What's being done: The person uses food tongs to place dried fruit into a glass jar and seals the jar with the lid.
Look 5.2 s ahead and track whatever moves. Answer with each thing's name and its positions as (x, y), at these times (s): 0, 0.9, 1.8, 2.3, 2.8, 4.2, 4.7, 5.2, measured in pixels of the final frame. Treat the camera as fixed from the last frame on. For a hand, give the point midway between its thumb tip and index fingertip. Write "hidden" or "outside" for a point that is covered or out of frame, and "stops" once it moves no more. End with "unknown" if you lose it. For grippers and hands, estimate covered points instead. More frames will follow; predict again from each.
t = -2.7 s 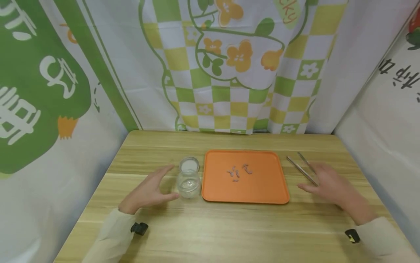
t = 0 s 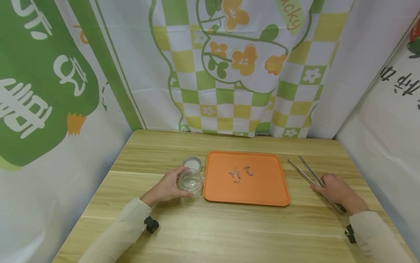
metal food tongs: (317, 183) (318, 175) (302, 173) (294, 175) (283, 180) (279, 184) (278, 183) (271, 181)
dried fruit piece: (250, 173) (250, 173) (250, 173) (250, 173) (250, 173) (251, 173) (250, 172) (242, 170)
right hand: (309, 186) (311, 182) (298, 178) (289, 180) (281, 183) (276, 188) (275, 186) (269, 184)

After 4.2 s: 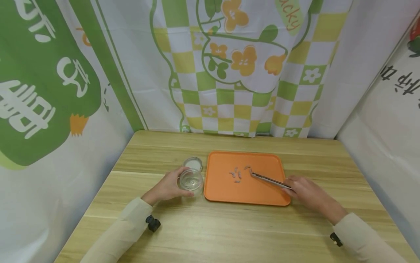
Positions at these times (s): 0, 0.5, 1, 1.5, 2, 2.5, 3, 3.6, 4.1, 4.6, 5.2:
metal food tongs: (278, 183) (277, 181) (270, 179) (259, 176) (243, 175) (230, 177) (220, 177) (222, 173) (241, 170) (259, 170) (269, 174)
dried fruit piece: (251, 173) (250, 171) (242, 170) (231, 168) (216, 169) (202, 173) (193, 176) (193, 183) stops
right hand: (276, 187) (275, 185) (270, 184) (261, 183) (247, 181) (231, 180) (223, 182) (225, 177) (244, 175) (259, 176) (268, 180)

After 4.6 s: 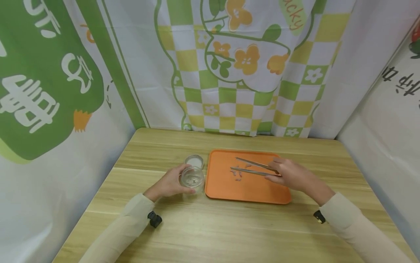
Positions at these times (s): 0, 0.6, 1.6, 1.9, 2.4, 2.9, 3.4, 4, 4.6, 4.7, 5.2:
metal food tongs: (260, 169) (270, 173) (271, 172) (271, 174) (271, 174) (269, 171) (265, 169) (257, 169) (245, 171) (241, 171) (229, 172)
dried fruit piece: (248, 166) (248, 166) (248, 166) (248, 166) (248, 166) (244, 164) (238, 162) (229, 163) (215, 167) (213, 167) (200, 169)
right hand: (260, 174) (269, 178) (270, 179) (270, 178) (270, 178) (269, 177) (264, 175) (258, 176) (246, 176) (244, 177) (232, 177)

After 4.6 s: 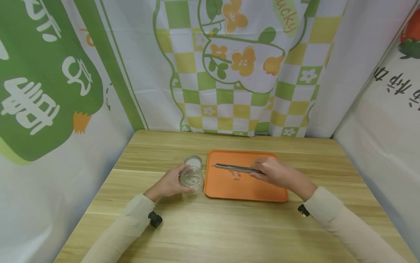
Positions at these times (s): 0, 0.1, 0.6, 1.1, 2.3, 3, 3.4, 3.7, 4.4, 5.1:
metal food tongs: (243, 169) (240, 170) (228, 171) (219, 172) (253, 170) (261, 176) (261, 178) (261, 178) (262, 177) (260, 172)
dried fruit piece: (214, 166) (212, 167) (199, 168) (191, 171) hidden hidden hidden hidden hidden hidden
right hand: (244, 175) (242, 175) (230, 176) (222, 177) (253, 176) (264, 182) (261, 183) (261, 183) (262, 182) (261, 178)

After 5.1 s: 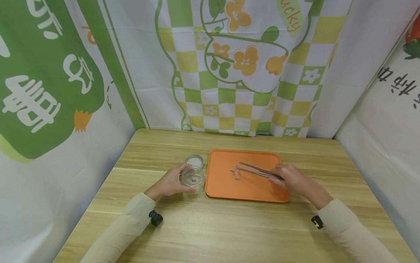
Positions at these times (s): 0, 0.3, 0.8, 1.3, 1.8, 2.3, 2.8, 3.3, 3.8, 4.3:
metal food tongs: (262, 172) (260, 171) (253, 171) (244, 170) (233, 169) (221, 172) (224, 168) (245, 168) (258, 171) (261, 171)
dried fruit piece: (238, 166) (236, 164) (229, 166) (219, 166) (208, 166) (196, 169) hidden hidden hidden hidden
right hand: (263, 178) (261, 178) (255, 178) (246, 177) (237, 176) (224, 178) (226, 174) (246, 174) (259, 179) (260, 178)

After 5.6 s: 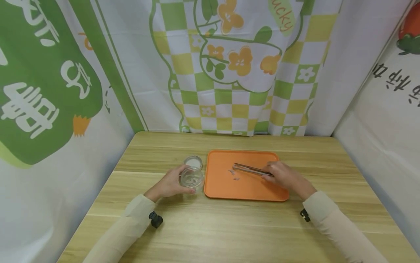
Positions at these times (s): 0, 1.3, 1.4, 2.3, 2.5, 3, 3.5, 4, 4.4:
metal food tongs: (257, 171) (253, 168) (251, 168) (233, 167) (227, 168) (220, 173) (228, 168) (245, 170) (250, 172)
dried fruit piece: (234, 166) (229, 162) (227, 162) (207, 164) (201, 166) (194, 171) hidden hidden hidden
right hand: (257, 177) (254, 174) (253, 174) (235, 173) (230, 175) (224, 178) (229, 173) (246, 176) (251, 179)

